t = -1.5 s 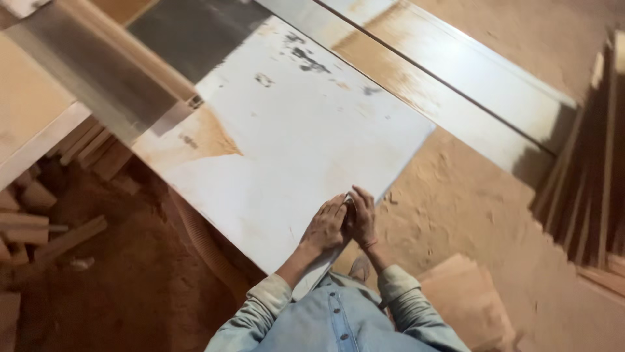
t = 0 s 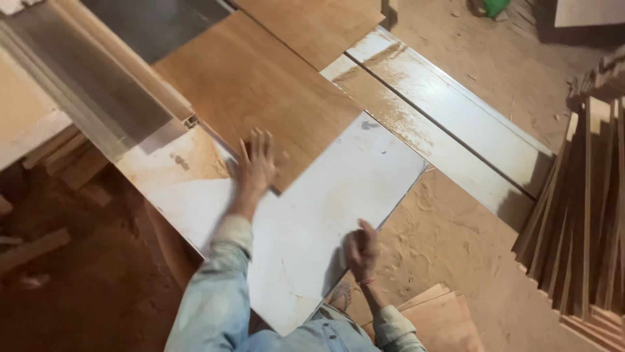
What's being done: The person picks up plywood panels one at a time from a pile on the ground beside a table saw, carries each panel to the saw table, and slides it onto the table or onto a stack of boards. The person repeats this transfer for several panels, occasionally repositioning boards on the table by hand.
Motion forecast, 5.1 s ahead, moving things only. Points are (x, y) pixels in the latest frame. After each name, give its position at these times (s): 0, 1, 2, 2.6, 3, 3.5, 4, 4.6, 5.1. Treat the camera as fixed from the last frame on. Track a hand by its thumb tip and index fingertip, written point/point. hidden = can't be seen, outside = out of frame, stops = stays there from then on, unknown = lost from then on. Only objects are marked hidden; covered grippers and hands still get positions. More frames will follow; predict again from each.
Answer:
brown plywood panel: (259, 98) (494, 319) outside (508, 325) stops
brown plywood panel: hidden hidden hidden (391, 56) (391, 56) (452, 106) (553, 198) outside outside
left hand: (289, 159)/(271, 118) (423, 273)/(430, 244) (493, 284)/(491, 265) (444, 230)/(443, 210) (435, 194)/(427, 175) (425, 143)/(411, 114) (507, 306)/(511, 279) (487, 254)/(496, 233) (511, 260)/(525, 243)
right hand: (347, 226)/(360, 208) outside (527, 345)/(517, 344) (448, 223)/(453, 211) (437, 193)/(438, 186) (464, 197)/(479, 180) (531, 258)/(521, 256) outside outside

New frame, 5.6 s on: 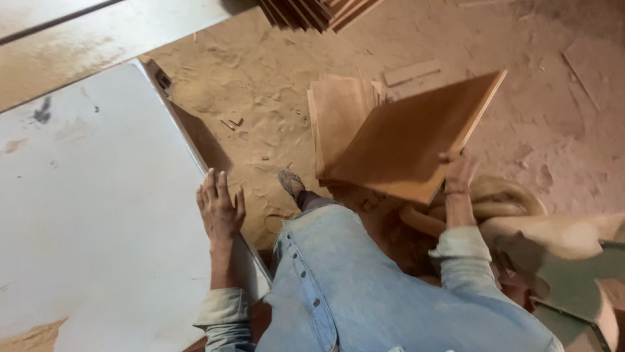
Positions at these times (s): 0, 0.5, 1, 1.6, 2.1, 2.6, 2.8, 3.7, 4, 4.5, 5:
brown plywood panel: (415, 139) (395, 88) (311, 74) stops
left hand: (241, 180)/(222, 159) (288, 124)/(272, 104) (131, 170)/(86, 180) outside (45, 198)/outside outside outside (98, 248)/(78, 299) (92, 244)/(72, 293) (90, 243)/(70, 291) (70, 238)/(31, 279)
right hand: (446, 147)/(446, 147) (401, 127)/(401, 132) (330, 142)/(325, 143) (290, 120)/(286, 105) (174, 213)/(149, 206) (168, 192)/(149, 188) (168, 183)/(150, 181) (178, 148)/(164, 148) (168, 146)/(159, 146) (162, 146)/(152, 146) (147, 150)/(138, 152)

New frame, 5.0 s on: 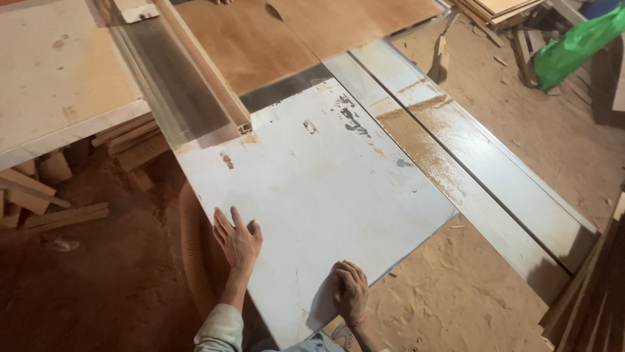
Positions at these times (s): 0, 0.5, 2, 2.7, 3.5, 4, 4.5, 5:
brown plywood panel: (249, 41) (308, 99) outside outside outside stops
brown plywood panel: hidden hidden hidden hidden hidden (305, 132) (305, 132) (347, 176)
left hand: (257, 213)/(228, 196) (334, 162)/(321, 127) outside outside outside (373, 302)/(374, 280) (375, 291)/(375, 269) (357, 183)/(337, 152)
right hand: (334, 268)/(331, 262) (337, 257)/(344, 240) outside outside (418, 342)/(434, 332) (372, 298)/(374, 286) (372, 289)/(373, 277) (369, 312)/(371, 302)

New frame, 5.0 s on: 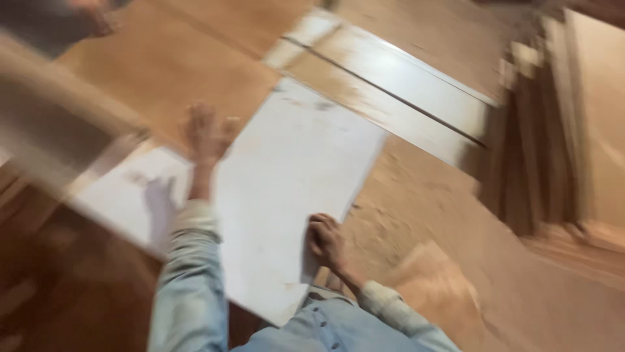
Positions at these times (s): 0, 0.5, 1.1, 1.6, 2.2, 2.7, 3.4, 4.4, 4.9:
brown plywood panel: (171, 78) (318, 174) (438, 253) (441, 313) outside outside (474, 339) stops
brown plywood panel: hidden hidden hidden hidden hidden hidden (156, 88) (361, 225) (467, 300)
right hand: (306, 229)/(303, 219) (357, 251)/(355, 243) (406, 276)/(409, 289) outside outside outside (397, 312)/(392, 315) (432, 273)/(418, 263) outside

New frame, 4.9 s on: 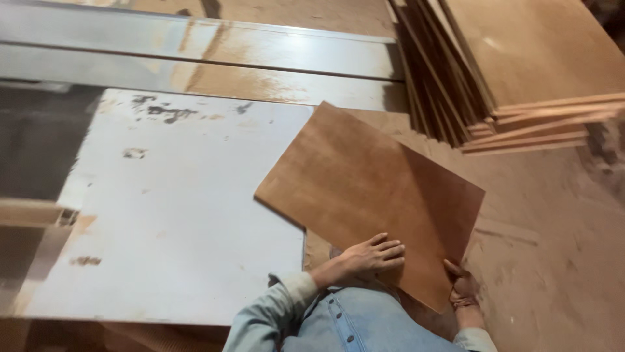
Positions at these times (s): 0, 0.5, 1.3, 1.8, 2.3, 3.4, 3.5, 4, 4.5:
brown plywood panel: (373, 200) (421, 220) (502, 276) (466, 249) (421, 204) stops
left hand: (384, 277)/(406, 257) (410, 291)/(434, 282) (403, 286)/(413, 261) (358, 261)/(360, 238) (357, 243)/(342, 218) (320, 208)/(301, 194) (318, 206)/(300, 193) (313, 202)/(294, 192) (312, 198)/(296, 189)
right hand: (445, 254)/(436, 249) (489, 310)/(484, 290) (510, 301)/(514, 299) (439, 278)/(428, 276) (353, 221)/(353, 208) (297, 224)/(292, 211) (294, 224)/(287, 210) (280, 225)/(272, 212) (280, 220)/(273, 205)

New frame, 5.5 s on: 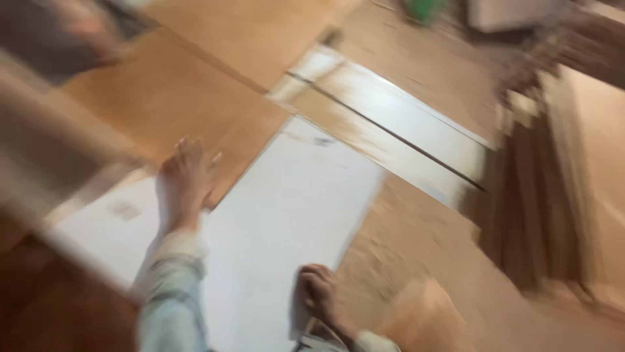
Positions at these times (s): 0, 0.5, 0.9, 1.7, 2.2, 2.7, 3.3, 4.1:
brown plywood panel: (176, 108) (335, 224) (389, 302) outside outside outside outside hidden
left hand: (226, 142)/(196, 119) (358, 317)/(346, 275) outside (357, 349)/(368, 320) outside/(377, 325) (338, 293)/(326, 265) (299, 255)/(283, 236) (231, 144)/(197, 120)
right hand: (298, 280)/(293, 271) (369, 284)/(372, 275) outside outside outside (319, 285)/(323, 263) (302, 260)/(301, 254) (293, 243)/(291, 236)

